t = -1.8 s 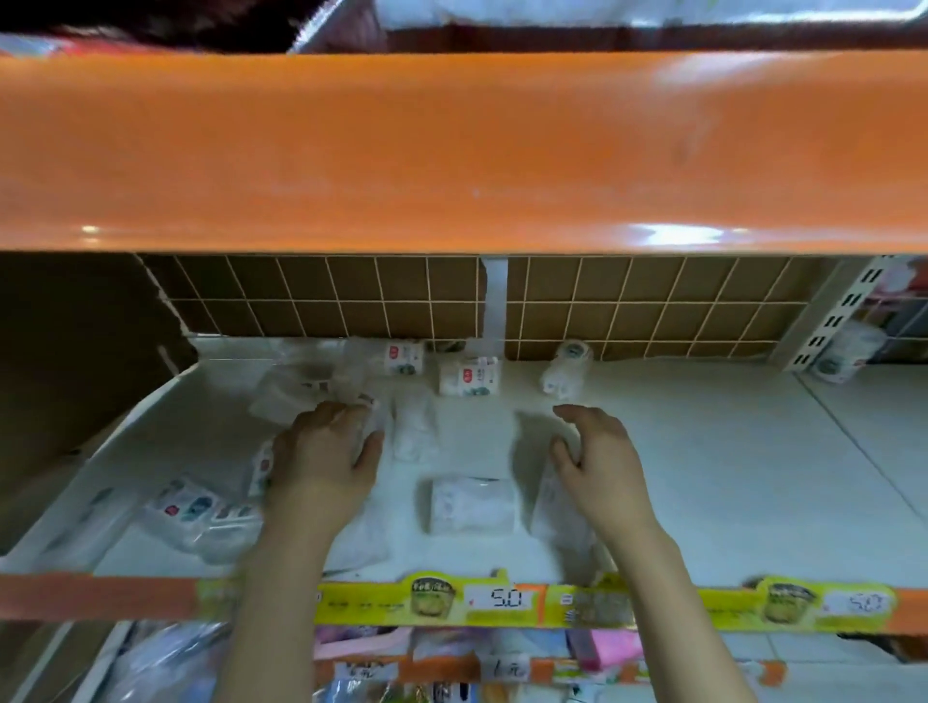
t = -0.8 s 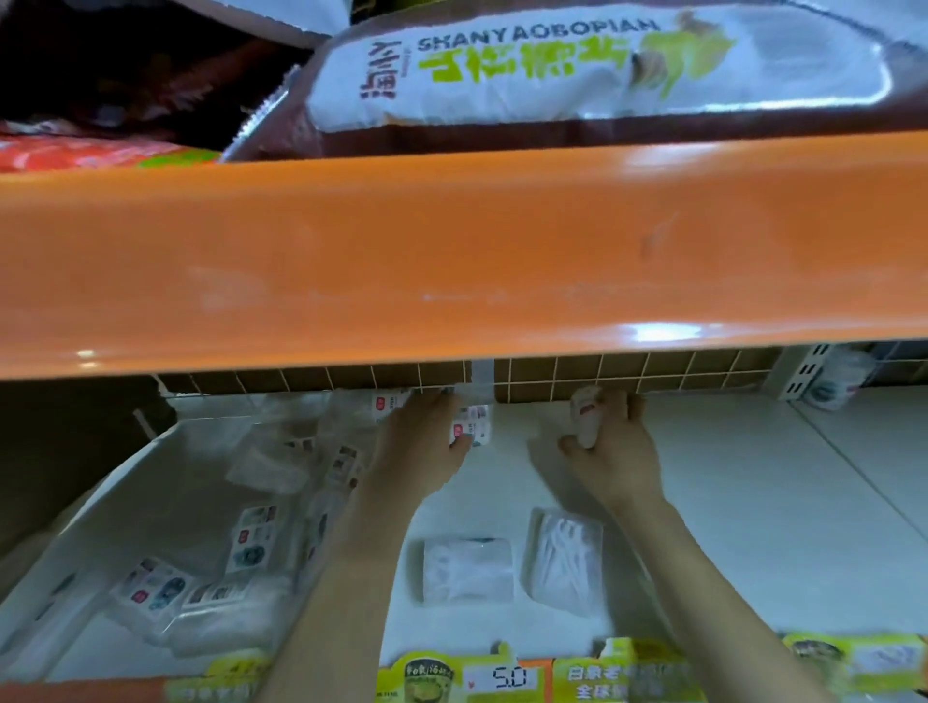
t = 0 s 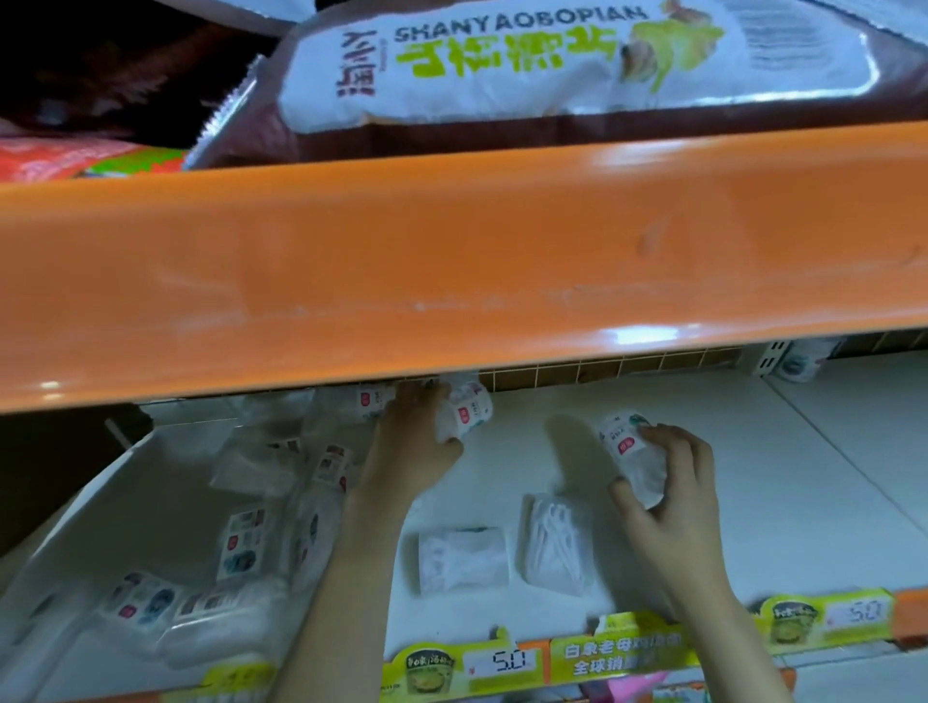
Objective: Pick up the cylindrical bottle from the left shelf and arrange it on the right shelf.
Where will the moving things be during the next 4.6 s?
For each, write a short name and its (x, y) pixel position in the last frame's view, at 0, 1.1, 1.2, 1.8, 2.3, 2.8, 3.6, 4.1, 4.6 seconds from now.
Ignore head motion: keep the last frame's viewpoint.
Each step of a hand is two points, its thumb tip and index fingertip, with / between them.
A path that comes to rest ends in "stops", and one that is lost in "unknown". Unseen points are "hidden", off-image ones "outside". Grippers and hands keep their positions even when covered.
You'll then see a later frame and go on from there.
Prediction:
clear cylindrical bottle with label: (635, 455) (819, 465) (835, 469) (880, 469) outside outside outside (849, 347) (843, 349)
clear cylindrical bottle with label: (461, 409) (694, 479) (721, 487) (744, 475) (863, 465) outside (890, 408) (857, 415) (874, 418)
left hand: (454, 435)/(449, 380) (699, 502)/(665, 442) (725, 508)/(696, 448) (740, 499)/(732, 427) (872, 476)/(824, 406) outside (901, 410)/(877, 363) (870, 413)/(839, 369) (885, 416)/(862, 371)
right hand: (624, 482)/(635, 433) (812, 494)/(803, 436) (826, 498)/(829, 437) (871, 501)/(872, 436) outside outside outside (855, 362)/(839, 328) (854, 358)/(839, 317)

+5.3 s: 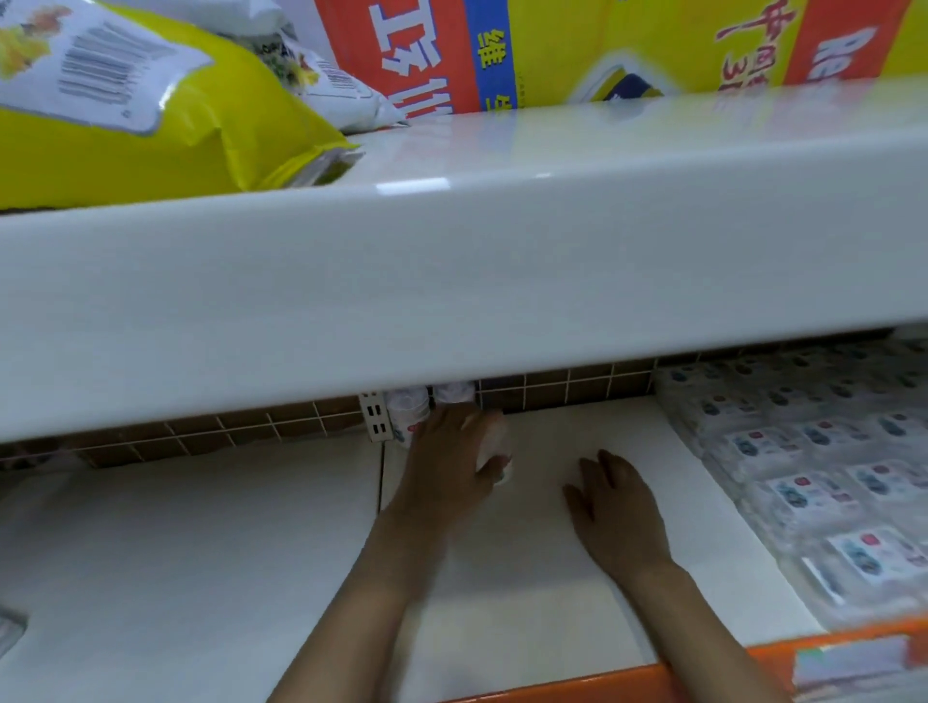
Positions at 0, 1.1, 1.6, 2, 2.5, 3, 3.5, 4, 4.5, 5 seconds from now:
clear cylindrical bottle with label: (492, 446) (499, 407) stops
flat clear box of floss picks: (9, 632) (9, 632) (9, 632) (9, 632) (9, 632) (9, 632) outside (22, 641) (59, 606) outside
left hand: (496, 465)/(493, 424) (491, 497)/(475, 435) (318, 575)/(308, 532) outside/(12, 635) outside outside outside outside outside outside
right hand: (573, 498)/(590, 487) (576, 497)/(585, 492) (455, 541)/(467, 524) (160, 642)/(179, 605) (105, 617)/(134, 579) outside/(18, 580) outside outside outside/(22, 557) outside

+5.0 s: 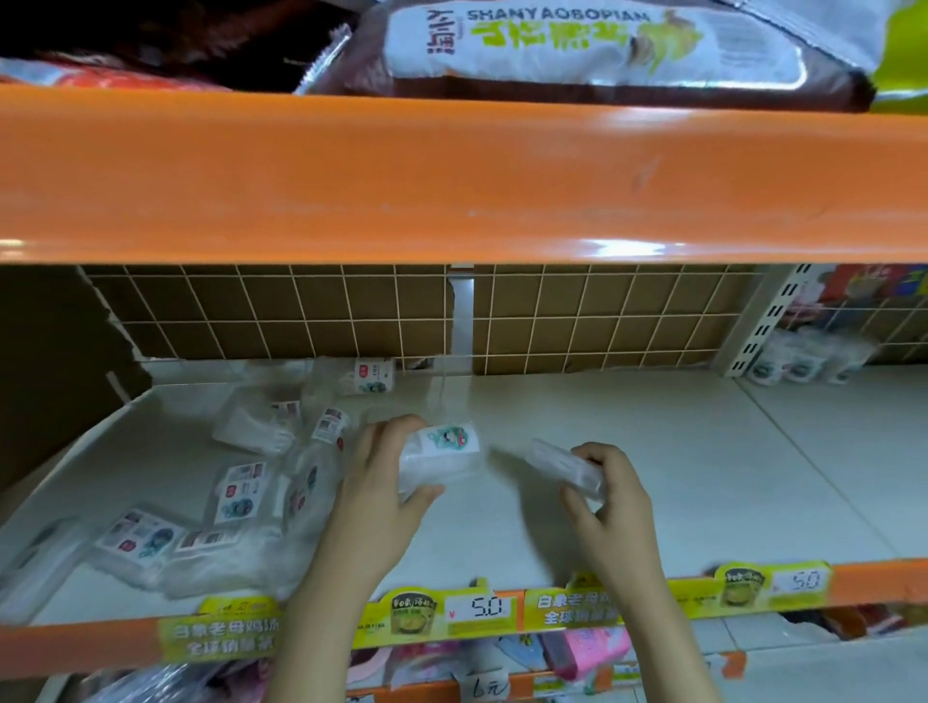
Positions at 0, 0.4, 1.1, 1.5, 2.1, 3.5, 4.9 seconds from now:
clear cylindrical bottle with label: (436, 452) (534, 449) (684, 482) (639, 476) outside (902, 350) (876, 356)
flat clear box of floss picks: (566, 468) (679, 476) (794, 481) (793, 459) outside outside outside
left hand: (436, 485)/(426, 428) (513, 493)/(542, 435) (698, 490)/(673, 434) (644, 480)/(627, 422) outside/(920, 420) (911, 364)/(898, 328) outside
right hand: (566, 491)/(568, 458) (697, 498)/(687, 463) (830, 494)/(814, 464) (824, 477)/(802, 443) outside outside outside

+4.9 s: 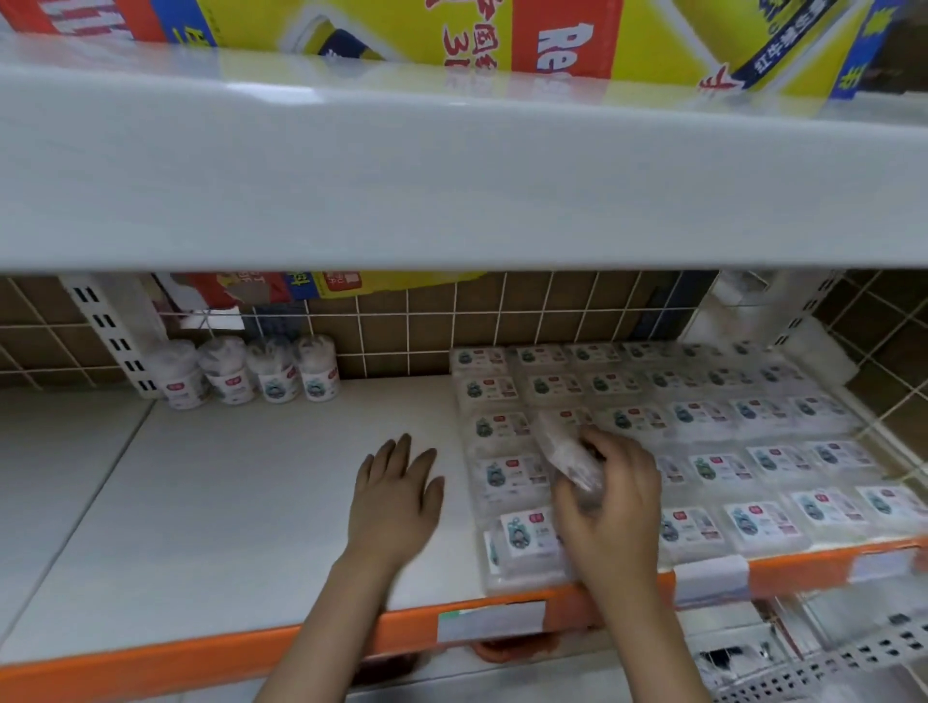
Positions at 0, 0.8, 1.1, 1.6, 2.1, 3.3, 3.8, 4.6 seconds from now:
flat clear box of floss picks: (570, 454) (659, 462) (658, 469) (577, 469) (577, 469) hidden hidden hidden
left hand: (438, 478)/(430, 451) (438, 476)/(427, 444) (439, 477)/(426, 446) (410, 491)/(407, 481) (78, 535)/(98, 532) outside outside outside
right hand: (565, 475)/(574, 429) (661, 483)/(661, 446) (654, 493)/(643, 464) (584, 455)/(571, 428) (287, 499)/(302, 478) (87, 541)/(123, 512) outside outside

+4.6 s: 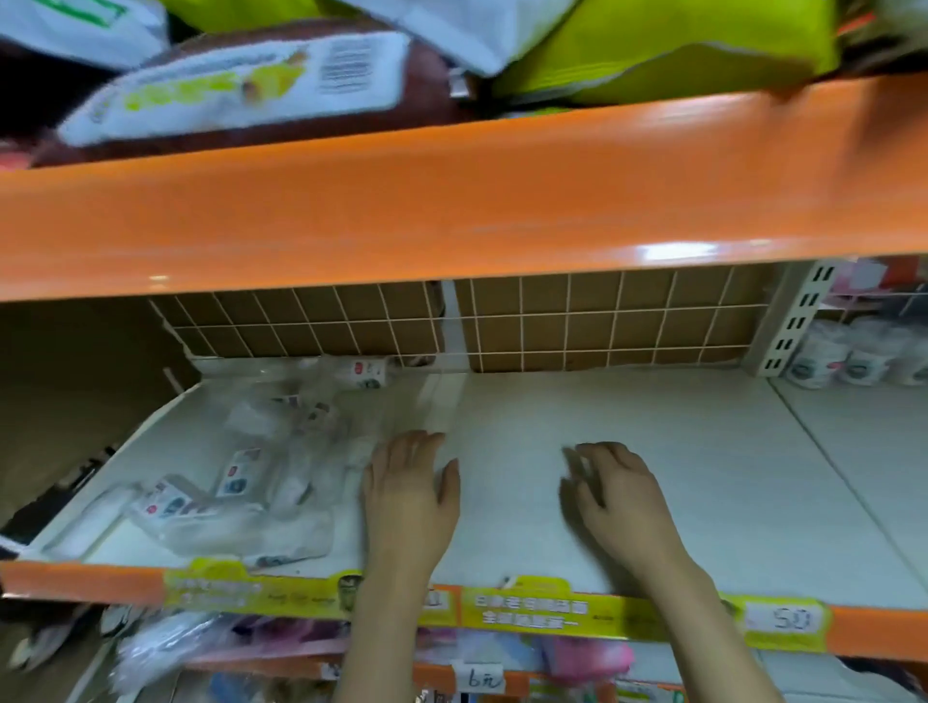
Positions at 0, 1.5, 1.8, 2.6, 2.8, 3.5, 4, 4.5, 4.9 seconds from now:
clear cylindrical bottle of swabs: (258, 416) (262, 405) (251, 421) (272, 412) (283, 410) (574, 475) (556, 455) (740, 465) (885, 488)
clear cylindrical bottle of swabs: (365, 435) (365, 435) (368, 433) (398, 452) (424, 469) (751, 523) (707, 502) outside outside
left hand: (452, 464)/(443, 448) (282, 418)/(258, 379) (260, 428)/(233, 389) (276, 437)/(271, 389) (292, 438)/(281, 374) (619, 494)/(575, 434) (609, 464)/(563, 414) (770, 462)/(748, 422) outside/(859, 426)
right hand: (582, 482)/(579, 460) (380, 463)/(389, 416) (356, 467)/(366, 380) (369, 457)/(391, 433) (403, 466)/(420, 444) (716, 519)/(734, 495) (654, 535)/(710, 468) (878, 478)/(922, 461) outside

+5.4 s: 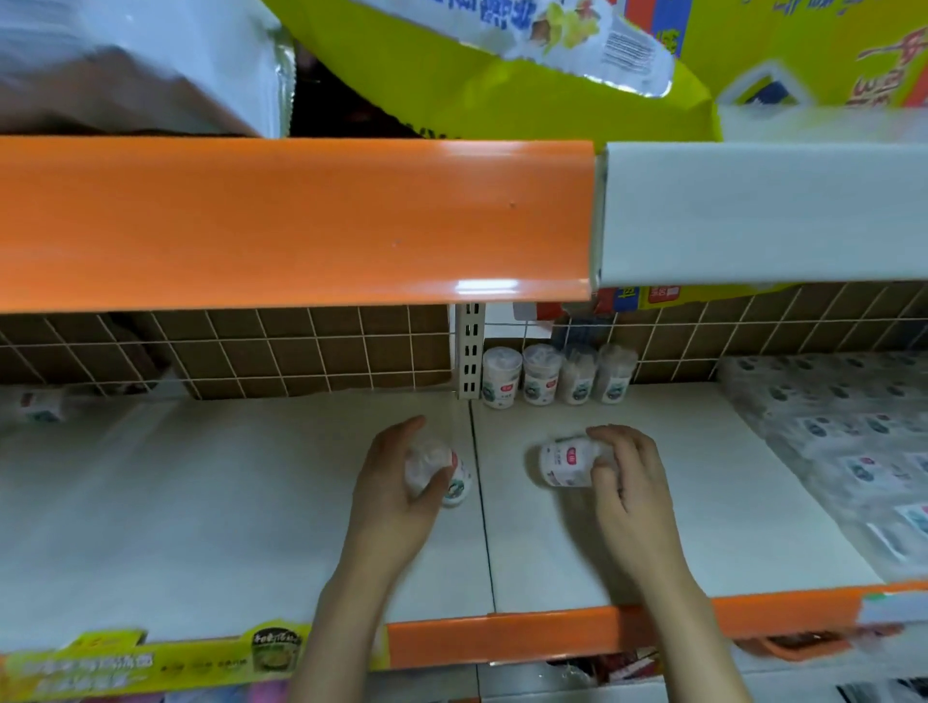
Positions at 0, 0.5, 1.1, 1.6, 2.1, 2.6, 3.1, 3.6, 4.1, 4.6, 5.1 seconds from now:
clear cylindrical bottle of swabs: (439, 473) (511, 400) (510, 392) (503, 403) (503, 403) (503, 403) (503, 403) (503, 403) (503, 403) (503, 403) hidden
clear cylindrical bottle of swabs: (576, 462) (630, 455) (616, 441) (587, 422) (558, 402) (551, 401) (551, 400) (551, 400) (551, 400) (551, 400) hidden
left hand: (448, 468)/(428, 418) (517, 411)/(517, 365) (511, 429)/(513, 380) (488, 415)/(456, 391) (438, 455)/(416, 456) (438, 457)/(419, 443) (378, 483)/(376, 494) (181, 526)/(196, 531) (160, 531)/(172, 542) (22, 459)/(48, 472) outside
right hand: (606, 466)/(581, 433) (618, 461)/(633, 423) (599, 451)/(606, 402) (579, 435)/(576, 399) (561, 419)/(554, 386) (553, 427)/(551, 380) (477, 461)/(479, 418) (334, 535)/(343, 518) (270, 541)/(281, 518) (175, 511)/(198, 503) outside/(33, 496)

